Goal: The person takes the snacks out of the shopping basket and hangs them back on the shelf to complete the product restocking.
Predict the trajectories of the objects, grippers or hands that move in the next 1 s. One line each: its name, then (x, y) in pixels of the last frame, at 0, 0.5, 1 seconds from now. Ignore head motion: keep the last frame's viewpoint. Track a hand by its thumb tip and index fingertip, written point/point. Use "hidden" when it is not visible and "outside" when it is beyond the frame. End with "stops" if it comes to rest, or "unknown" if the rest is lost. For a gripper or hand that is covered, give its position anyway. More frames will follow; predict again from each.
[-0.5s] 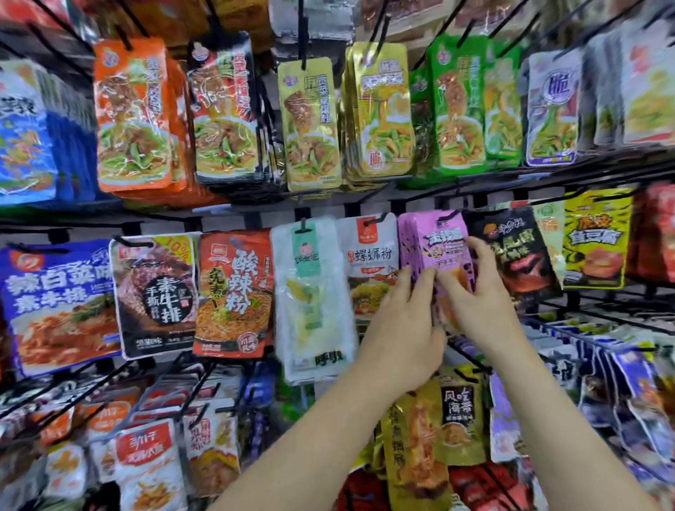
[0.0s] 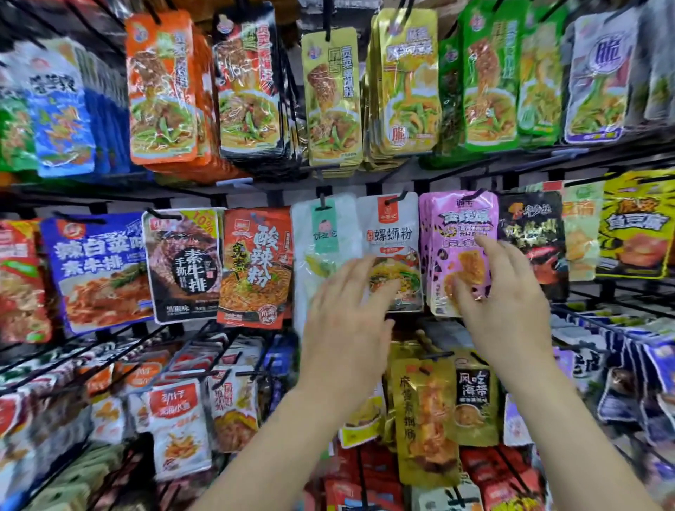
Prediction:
left hand: (384, 326)/(392, 282) (374, 338)/(363, 287) (345, 333)/(300, 272)
right hand: (459, 277)/(479, 237) (446, 290)/(457, 251) (350, 331)/(376, 279)

